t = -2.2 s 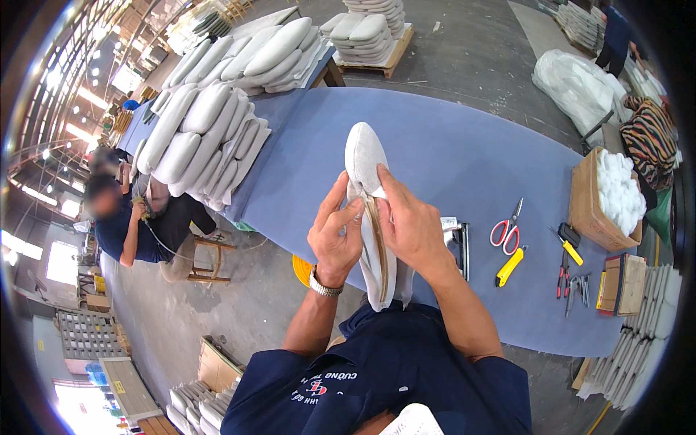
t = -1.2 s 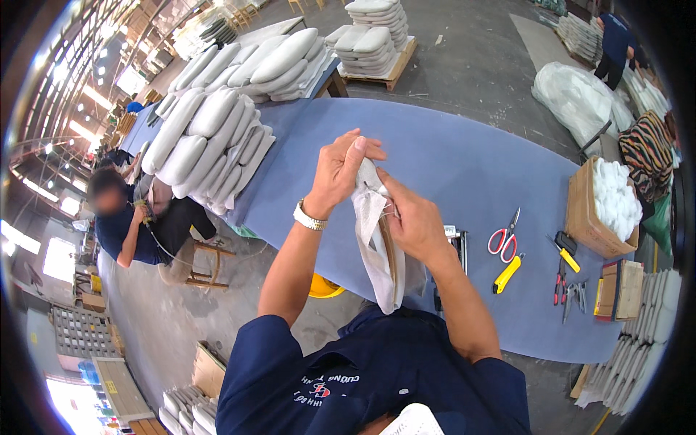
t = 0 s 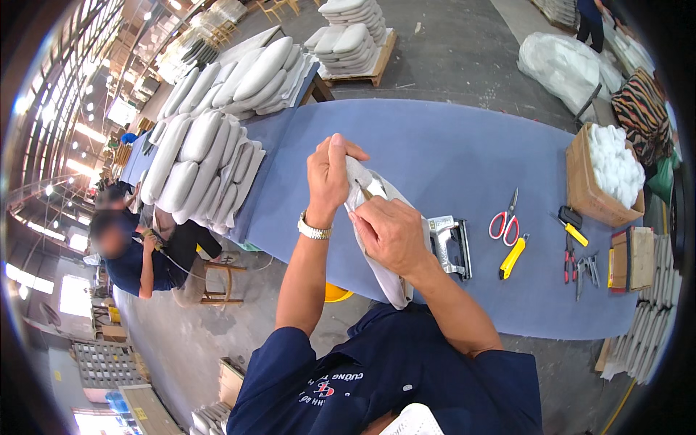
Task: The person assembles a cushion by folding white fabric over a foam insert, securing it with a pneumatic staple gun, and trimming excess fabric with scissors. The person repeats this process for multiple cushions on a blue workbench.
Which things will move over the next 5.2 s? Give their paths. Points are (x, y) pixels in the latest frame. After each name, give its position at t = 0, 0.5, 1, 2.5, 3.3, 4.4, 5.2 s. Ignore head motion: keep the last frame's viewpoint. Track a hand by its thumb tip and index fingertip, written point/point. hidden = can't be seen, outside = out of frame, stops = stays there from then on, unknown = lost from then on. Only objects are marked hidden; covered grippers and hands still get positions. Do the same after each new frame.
grey cushion with white fabric flaps: (381, 228) (378, 232) (352, 231) (364, 210) (370, 203) (368, 199) (375, 206)
left hand: (334, 136)/(362, 156) (331, 144)/(356, 164) (296, 168)/(317, 184) (365, 262)/(343, 250) (361, 261)/(345, 258) (356, 259)/(343, 255) (364, 263)/(344, 254)
right hand: (354, 215)/(369, 220) (370, 223)/(375, 220) (398, 283)/(405, 237) (365, 256)/(360, 254) unknown

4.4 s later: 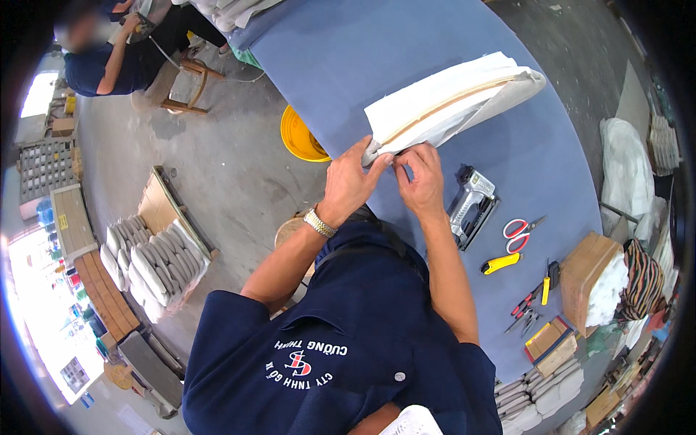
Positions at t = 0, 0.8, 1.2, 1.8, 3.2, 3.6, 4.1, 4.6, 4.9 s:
grey cushion with white fabric flaps: (448, 107) (454, 120) (457, 117) (459, 114) (464, 128) (465, 124) (465, 122) (462, 133) (450, 118)
silver pneumatic staple gun: (471, 204) (470, 203) (478, 221) (430, 192) (411, 197) (414, 196) (416, 199) (403, 203) (398, 199)
left hand: (387, 156)/(370, 138) (391, 166)/(374, 139) (394, 165)/(378, 142) (388, 164)/(384, 136) (376, 183)/(384, 146) (382, 180)/(386, 145) (386, 178)/(385, 139) (372, 186)/(382, 149) (373, 175)/(380, 142)
right hand: (395, 165)/(399, 162) (456, 209)/(481, 196) (465, 220)/(483, 207) (415, 205)/(421, 193) (405, 219)/(411, 196) (401, 209)/(408, 199) (403, 208)/(411, 202) (397, 220)/(404, 202) (395, 220)/(407, 198)

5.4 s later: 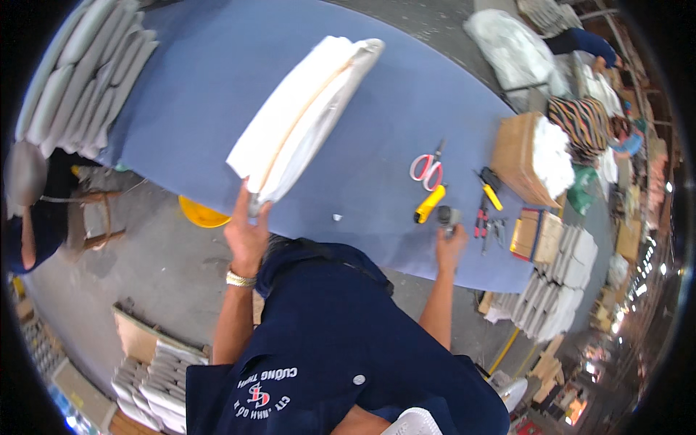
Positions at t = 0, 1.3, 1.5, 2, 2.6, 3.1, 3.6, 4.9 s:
grey cushion with white fabric flaps: (299, 117) (303, 119) (297, 132) (297, 132) (297, 132) (301, 139) (319, 156) (340, 227)
silver pneumatic staple gun: (448, 221) (447, 236) stops
small white fabric scrap: (337, 217) (338, 221) (339, 223) (139, 200) hidden hidden hidden hidden
left hand: (266, 205)/(245, 181) (237, 163)/(241, 135) (242, 195)/(242, 170) (192, 205)/(197, 198) (197, 175)/(197, 167) (224, 133)/(229, 143) (239, 182)/(243, 184) (392, 222)/(417, 176)
right hand: (437, 231)/(454, 225) (353, 221)/(360, 221) (358, 218)/(362, 219) (189, 203)/(191, 196) (283, 209)/(292, 202) (338, 241)/(343, 236) (378, 150)/(394, 140) (413, 212)/(420, 201)

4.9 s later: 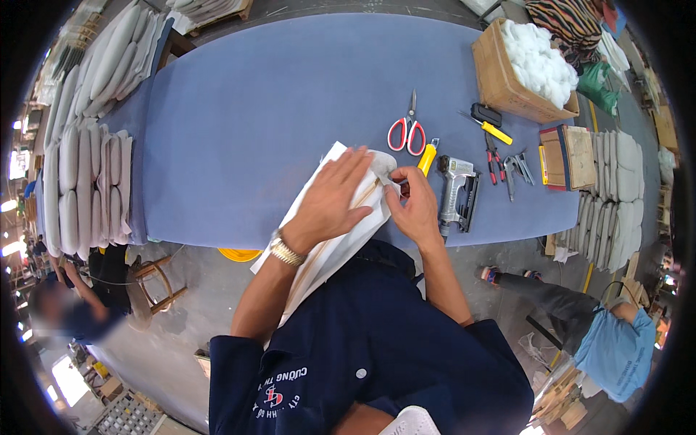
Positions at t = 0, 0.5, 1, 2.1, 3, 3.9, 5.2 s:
grey cushion with white fabric flaps: (324, 231) (322, 227) (320, 218) (313, 220) (319, 218) (322, 225) (326, 216)
silver pneumatic staple gun: (458, 192) (458, 192) (458, 192) (458, 192) (458, 192) (458, 192) (417, 227)
left hand: (369, 209)/(370, 154) (373, 205)/(383, 161) (365, 201)/(376, 170) (407, 109)/(406, 104) (382, 162)/(390, 142) (378, 197)/(382, 159) (378, 207)/(388, 168)
right hand: (393, 189)/(395, 175) (387, 205)/(382, 205) (378, 182)/(376, 202) (373, 177)/(366, 189) (371, 181)/(359, 188) (383, 192)/(372, 194) (403, 240)/(414, 210)

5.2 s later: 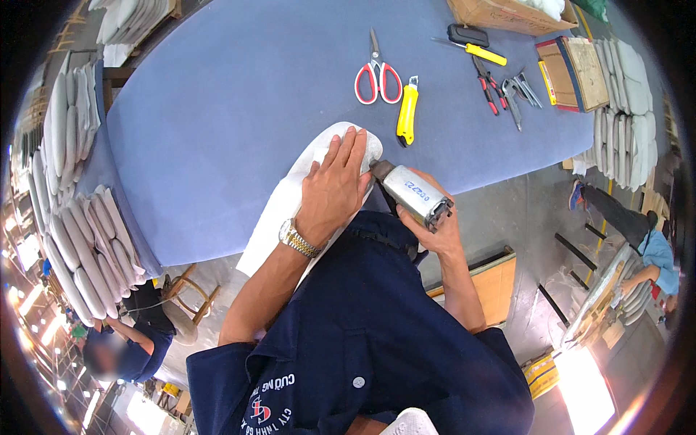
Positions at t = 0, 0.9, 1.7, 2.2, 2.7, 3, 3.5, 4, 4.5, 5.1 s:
grey cushion with white fabric flaps: (308, 207) (312, 189) (306, 192) (308, 190) (311, 184) (303, 191) (308, 205) (312, 211) (323, 211) (331, 206)
silver pneumatic staple gun: (411, 196) (415, 199) (399, 198) (395, 199) (406, 210) (401, 193) (443, 125) (441, 138) (446, 144) (446, 144)
yellow-handled screwdriver: (478, 52) (478, 52) (478, 52) (478, 52) (478, 52) (478, 52) (478, 52) (478, 52) (470, 51) (430, 100)
left hand: (362, 178)/(361, 132) (368, 186)/(365, 135) (354, 178)/(352, 129) (350, 179)/(351, 132) (360, 180)/(356, 134) (355, 174)/(354, 128) (375, 174)/(364, 140) (381, 182)/(376, 153) (275, 215)/(262, 204) (294, 194)/(284, 188)
right hand: (398, 212)/(404, 174) (398, 210)/(401, 170) (388, 208)/(393, 170) (387, 217)/(389, 169) (388, 211)/(390, 170) (395, 205)/(392, 162) (438, 139)/(447, 120) (410, 83)/(415, 70) (478, 59)/(485, 46) (433, 91)/(424, 88)

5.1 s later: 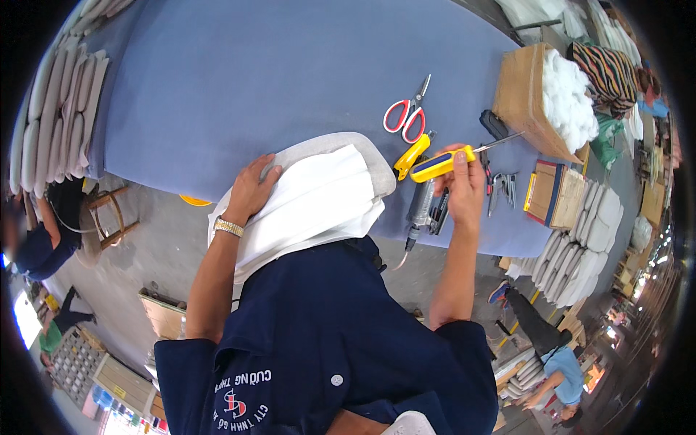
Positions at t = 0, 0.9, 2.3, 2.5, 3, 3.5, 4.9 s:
grey cushion with white fabric flaps: (304, 198) (301, 198) (306, 104) (280, 124) (272, 141) (283, 136) (224, 160)
yellow-handled screwdriver: (455, 159) (442, 193) (220, 178) (216, 169) (239, 145) (230, 239) (316, 184)
left hand: (279, 169)/(270, 158) (271, 163)/(264, 155) (264, 181)/(240, 157) (260, 197)/(235, 170) (260, 203)/(242, 171) (266, 211)/(246, 177) (181, 199)/(155, 147)
right hand: (457, 154)/(449, 147) (427, 192)/(420, 190) (239, 177)/(229, 155) (223, 171)/(223, 152) (223, 132)/(230, 129) (220, 251)/(205, 229) (269, 173)/(251, 129)

